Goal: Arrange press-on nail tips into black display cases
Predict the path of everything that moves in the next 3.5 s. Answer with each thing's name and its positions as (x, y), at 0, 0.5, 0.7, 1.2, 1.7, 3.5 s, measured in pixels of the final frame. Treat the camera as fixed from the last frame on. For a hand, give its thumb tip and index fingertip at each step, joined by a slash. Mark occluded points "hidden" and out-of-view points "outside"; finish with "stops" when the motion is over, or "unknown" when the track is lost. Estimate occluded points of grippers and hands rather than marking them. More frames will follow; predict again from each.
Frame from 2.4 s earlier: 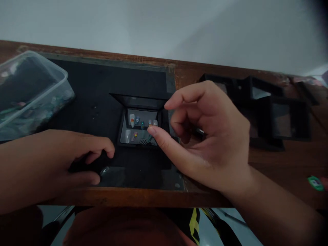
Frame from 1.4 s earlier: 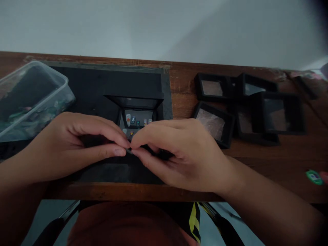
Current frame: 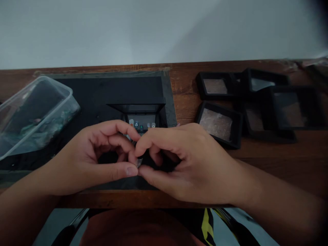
gray press-on nail tip with star: (139, 162) (140, 160) (140, 158) (139, 149) (140, 152) (131, 156)
left hand: (141, 167)/(142, 147) (138, 164)/(142, 135) (138, 162)/(141, 135) (136, 147)/(125, 133) (131, 155)/(125, 155) (134, 159)/(114, 135)
right hand: (145, 162)/(139, 160) (141, 159)/(139, 163) (140, 158)/(140, 166) (136, 165)/(127, 168) (136, 168)/(122, 179) (132, 154)/(132, 139)

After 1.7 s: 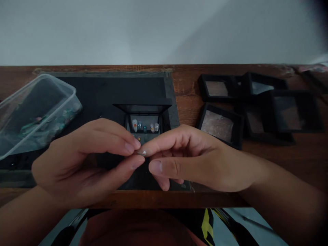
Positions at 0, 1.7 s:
gray press-on nail tip with star: (143, 152) (134, 156)
left hand: (137, 156)/(134, 155) (141, 159)/(126, 135)
right hand: (144, 168)/(131, 180) (140, 155)/(139, 139)

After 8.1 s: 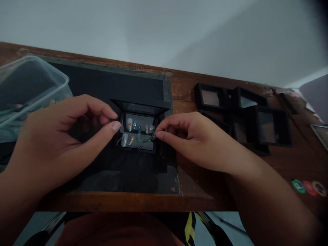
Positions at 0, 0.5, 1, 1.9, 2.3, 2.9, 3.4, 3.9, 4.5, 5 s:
black display case with nail tips: (138, 128) (138, 128) (138, 128) (138, 128) (138, 128) (138, 128) (138, 131) (135, 132) (136, 135) (136, 129)
right hand: (155, 133)/(154, 139) (157, 135)/(154, 139) (154, 137)/(152, 139) (150, 143)/(144, 143) (152, 144)/(140, 146) (163, 134)/(151, 135) (155, 139)/(152, 138) (154, 140)/(151, 137) (152, 142)/(154, 142) (154, 151)/(167, 139)

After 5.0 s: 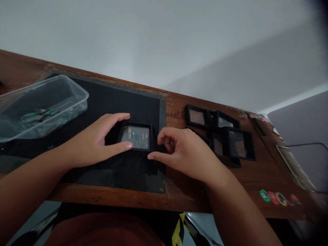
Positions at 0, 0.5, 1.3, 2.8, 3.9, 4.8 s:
left hand: (130, 143)/(129, 116) (132, 155)/(132, 121) (134, 156)/(133, 125) (135, 157)/(132, 120) (135, 152)/(134, 115) (132, 158)/(130, 116)
right hand: (149, 156)/(160, 147) (147, 159)/(149, 131) (146, 160)/(148, 130) (146, 158)/(159, 146) (150, 152)/(150, 133) (151, 159)/(151, 133)

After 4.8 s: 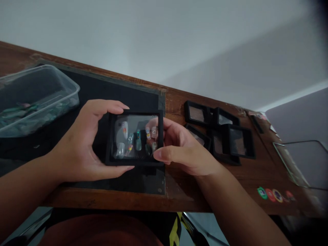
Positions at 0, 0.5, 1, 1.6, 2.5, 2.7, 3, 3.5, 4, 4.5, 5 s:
black display case with nail tips: (135, 137) (133, 137) (131, 135) (132, 142) (127, 146) (129, 146) (129, 147) stops
left hand: (128, 157)/(125, 112) (128, 155)/(124, 112) (124, 154)/(122, 110) (127, 160)/(134, 121) (124, 160)/(131, 130) (125, 162)/(132, 131) (127, 164)/(135, 128) (131, 170)/(136, 130) (131, 169)/(135, 130) (134, 173)/(135, 129) (135, 171)/(135, 129)
right hand: (149, 160)/(149, 131) (148, 160)/(151, 130) (144, 163)/(148, 129) (132, 169)/(144, 121) (129, 174)/(141, 128) (133, 172)/(142, 128) (132, 178)/(140, 126) (131, 184)/(139, 130) (129, 182)/(139, 130) stops

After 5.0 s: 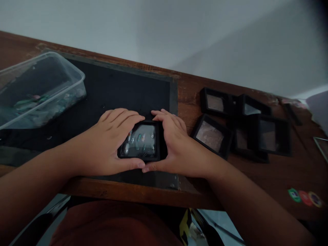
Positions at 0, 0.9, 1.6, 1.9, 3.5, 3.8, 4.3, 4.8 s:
black display case with nail tips: (140, 141) (139, 139) (85, 77) hidden hidden hidden hidden hidden
empty black display case: (212, 137) (212, 137) (212, 137) (212, 137) (212, 137) (212, 137) (209, 131) (203, 138)
left hand: (145, 164)/(145, 120) (139, 160)/(143, 120) (110, 109)/(30, 21) unknown
right hand: (139, 175)/(147, 123) (140, 174)/(153, 110) (146, 138)/(160, 95) (143, 138)/(156, 100) (138, 145)/(160, 87) (155, 122)/(178, 78) (200, 152)/(202, 101) (198, 159)/(190, 107)

